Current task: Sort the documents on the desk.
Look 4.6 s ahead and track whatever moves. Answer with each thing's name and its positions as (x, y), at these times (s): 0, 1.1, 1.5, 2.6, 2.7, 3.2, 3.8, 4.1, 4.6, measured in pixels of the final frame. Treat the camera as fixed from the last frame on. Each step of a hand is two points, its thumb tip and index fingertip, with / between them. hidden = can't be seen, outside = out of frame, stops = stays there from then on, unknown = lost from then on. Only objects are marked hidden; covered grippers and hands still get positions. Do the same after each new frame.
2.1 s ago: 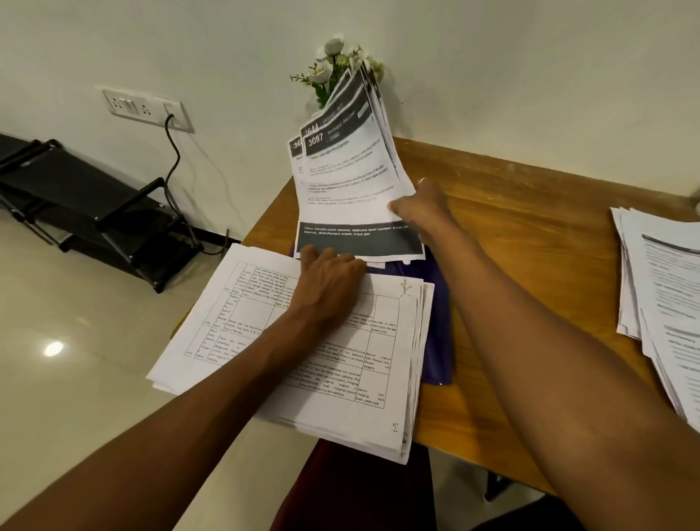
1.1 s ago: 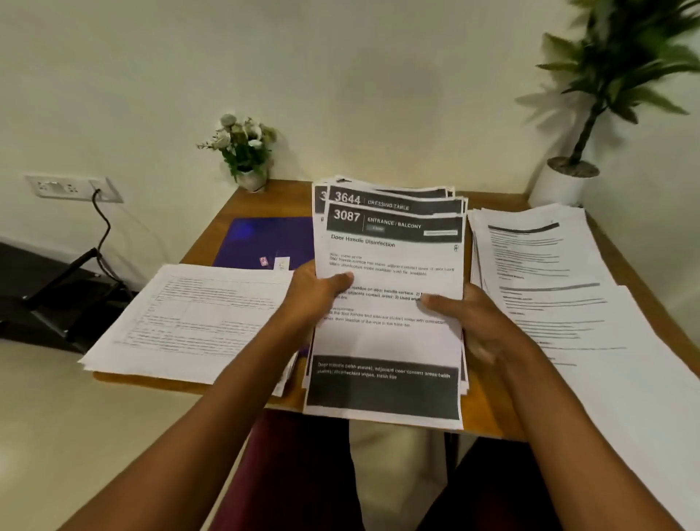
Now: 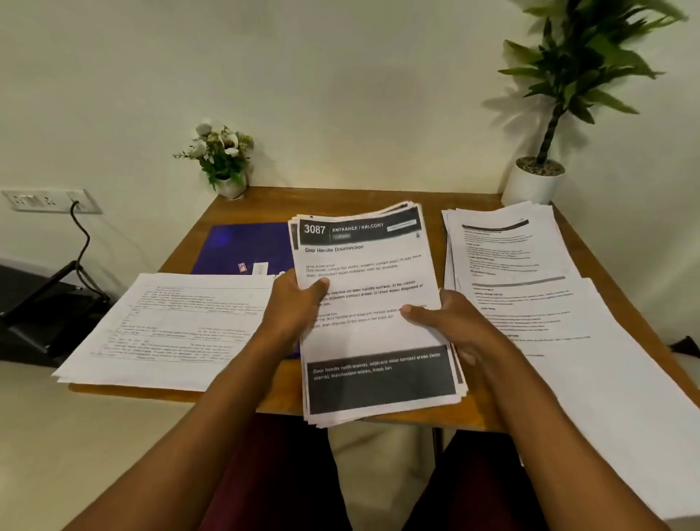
stack of black-banded printed sheets: (372, 312) (359, 342) (366, 345) (374, 348) (376, 348) (380, 362) (311, 315) (313, 327) (317, 340)
printed sheet numbered 3644: hidden (375, 277) (375, 277) (387, 294) (389, 292) (399, 290) (419, 252) (484, 155) (315, 329)
left hand: (325, 280)/(325, 269) (335, 292)/(309, 270) (332, 300)/(322, 299) (330, 296)/(318, 293) (332, 293)/(320, 281) (332, 270)/(347, 295) (272, 277)/(261, 250) (271, 298)/(268, 272) (260, 277)/(279, 300)
right hand: (401, 308)/(404, 297) (359, 319)/(363, 316) (392, 289)/(390, 286) (407, 282)/(413, 285) (413, 277)/(417, 281) (429, 252)/(429, 249) (463, 228)/(480, 209) (533, 168)/(567, 151) (352, 297)/(362, 279)

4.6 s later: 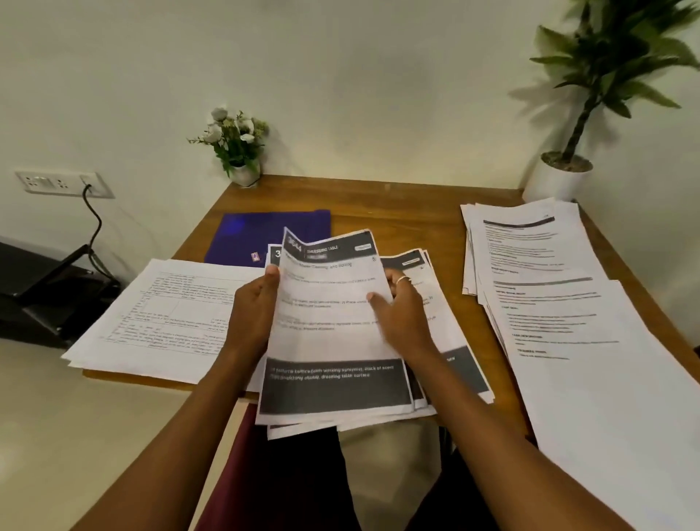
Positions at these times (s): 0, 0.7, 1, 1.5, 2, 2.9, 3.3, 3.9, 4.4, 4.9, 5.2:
printed sheet numbered 3644: (334, 323) (334, 338) (333, 342) (332, 341) (335, 339) (333, 344) (333, 344) (332, 342) (331, 321) stops
printed sheet numbered 3667: (446, 328) (446, 328) (418, 326) (419, 323) (425, 306) (475, 161) (471, 154) (368, 230) (331, 227) (346, 231) (345, 230)
left hand: (278, 267)/(295, 292) (288, 310)/(292, 291) (283, 308)/(295, 295) (288, 304)/(296, 292) (283, 297)/(295, 290) (280, 304)/(293, 298) (281, 302)/(292, 297) (281, 302)/(291, 297) (282, 281)/(288, 284) (283, 280)/(290, 279) (284, 281)/(289, 277)
right hand: (370, 291)/(380, 273) (390, 272)/(394, 266) (420, 283)/(428, 268) (420, 287)/(436, 265) (439, 260)/(436, 277) (542, 164)/(527, 173) (532, 161)/(523, 165) (420, 212)/(412, 216) (378, 275)/(367, 266) (382, 284)/(374, 275) (382, 286)/(402, 255)

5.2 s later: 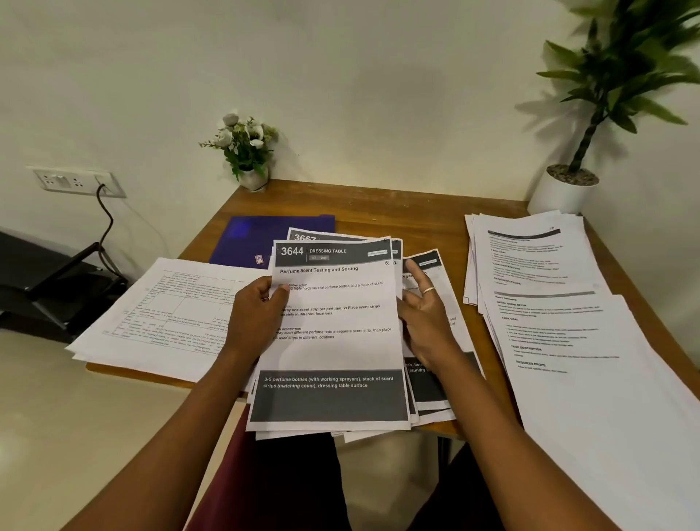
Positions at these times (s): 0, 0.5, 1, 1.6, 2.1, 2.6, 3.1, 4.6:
printed sheet numbered 3644: (332, 328) (341, 328) (335, 324) (285, 254) hidden hidden hidden hidden
printed sheet numbered 3667: (345, 235) (406, 283) (515, 164) (331, 324) (332, 321) (332, 316) (333, 312) hidden
printed sheet numbered 2939: (443, 323) (443, 323) (443, 323) (443, 323) (443, 323) (428, 318) (431, 265) (330, 318)
left hand: (285, 284)/(291, 280) (285, 283)/(292, 283) (282, 284)/(257, 247) (284, 275)/(262, 252) (285, 299)/(278, 260) (285, 296)/(273, 256) (286, 295)/(274, 256) (283, 294)/(284, 276)
right hand: (382, 292)/(404, 262) (420, 288)/(425, 264) (578, 190)/(605, 160) (374, 302)/(369, 283) (375, 301)/(381, 273) (446, 291)/(457, 267) (473, 238)/(472, 237) (407, 282)/(418, 269)

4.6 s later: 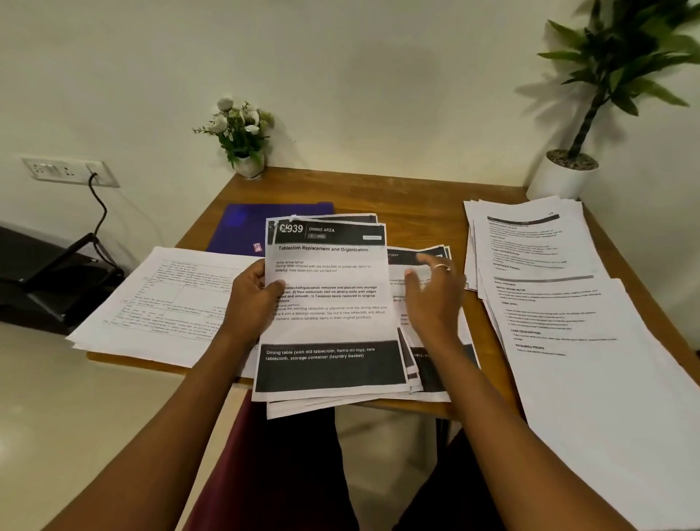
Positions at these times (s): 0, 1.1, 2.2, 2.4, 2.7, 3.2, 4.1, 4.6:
stack of black-banded printed sheets: (330, 307) (327, 311) (332, 313) (324, 311) (325, 306) (327, 308) (322, 316) (328, 325)
printed sheet numbered 2939: (330, 304) (328, 307) (331, 305) (324, 304) (324, 297) (326, 299) (322, 309) (329, 320)
left hand: (282, 281)/(284, 263) (283, 282)/(277, 249) (287, 280)/(288, 252) (287, 280)/(289, 252) (291, 281)/(272, 239) (291, 281)/(273, 238) (292, 279)/(263, 236) (291, 279)/(264, 239)
right hand: (406, 268)/(418, 255) (365, 284)/(371, 263) (374, 269)/(380, 258) (359, 256)/(362, 254) (356, 247)/(342, 257) (363, 257)/(382, 238) (363, 254)/(356, 251) (346, 286)/(406, 237)

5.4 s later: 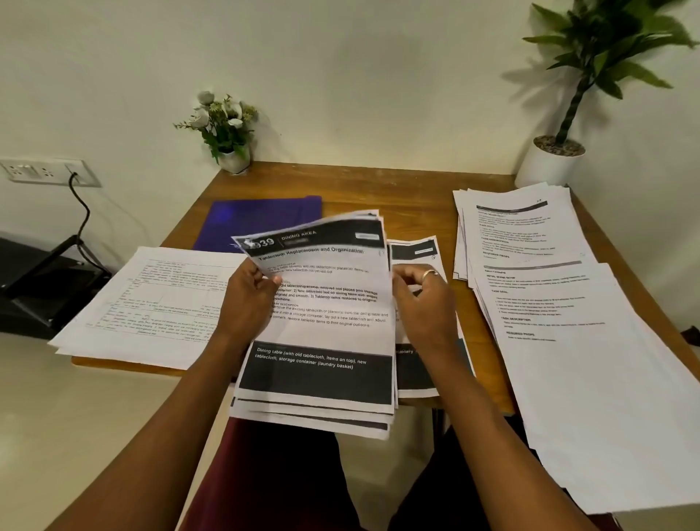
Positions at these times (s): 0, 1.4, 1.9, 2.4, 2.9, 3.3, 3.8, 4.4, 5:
stack of black-banded printed sheets: (323, 317) (326, 318) (326, 318) (325, 318) (326, 320) (324, 323) (318, 297) (321, 306) (324, 317)
printed sheet numbered 2939: (323, 309) (326, 311) (326, 312) (325, 311) (326, 312) (324, 315) (318, 290) (321, 297) (324, 308)
printed sheet numbered 2726: hidden (427, 264) (435, 258) (438, 224) (427, 246) (435, 164) (380, 219) hidden hidden
printed sheet numbered 2886: hidden hidden hidden (392, 183) (436, 238) stops
left hand: (278, 278)/(278, 267) (279, 277)/(280, 271) (279, 277)/(280, 268) (279, 276)/(279, 266) (279, 275)/(279, 265) (277, 277)/(276, 270) (265, 259)/(273, 257) (274, 269)/(258, 254) (276, 274)/(278, 261)
right hand: (389, 274)/(389, 272) (415, 277)/(429, 270) (450, 232)/(452, 247) (477, 201)/(475, 197) (454, 223)/(446, 208) (491, 143)/(478, 124) (396, 219)/(382, 215) (372, 273)/(367, 260) (402, 278)/(432, 248)

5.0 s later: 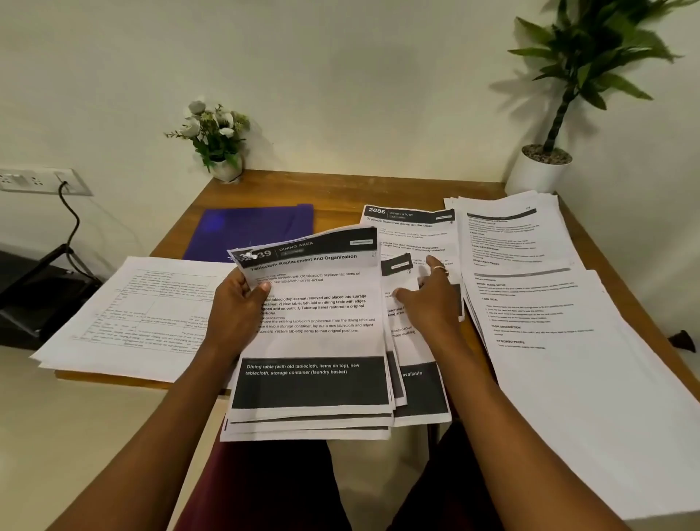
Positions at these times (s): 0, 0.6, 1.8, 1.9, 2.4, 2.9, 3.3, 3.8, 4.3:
stack of black-banded printed sheets: (315, 326) (311, 339) (318, 329) (318, 330) (315, 324) (318, 329) (344, 237) (363, 219) (367, 229)
printed sheet numbered 2939: (315, 317) (311, 330) (318, 320) (318, 321) (315, 316) (317, 321) (344, 235) (363, 222) (367, 229)
printed sheet numbered 2721: (410, 334) (388, 278) (307, 230) (304, 231) (303, 222) (294, 232) hidden hidden hidden
printed sheet numbered 2886: (418, 250) hidden (408, 261) (408, 251) (381, 225) (391, 315) hidden hidden hidden
left hand: (267, 283)/(268, 271) (258, 296)/(254, 290) (266, 281)/(261, 272) (266, 282)/(262, 271) (259, 277)/(260, 278) (261, 277)/(258, 274) (280, 180)/(261, 165) (323, 224)/(323, 213) (333, 264)/(331, 254)
right hand: (393, 286)/(423, 257) (437, 247)/(440, 242) (431, 267)/(458, 239) (433, 257)/(453, 236) (426, 244)/(418, 247) (379, 273)/(364, 281) (396, 220)/(407, 205) (404, 226)/(409, 222) (401, 265)/(409, 260)

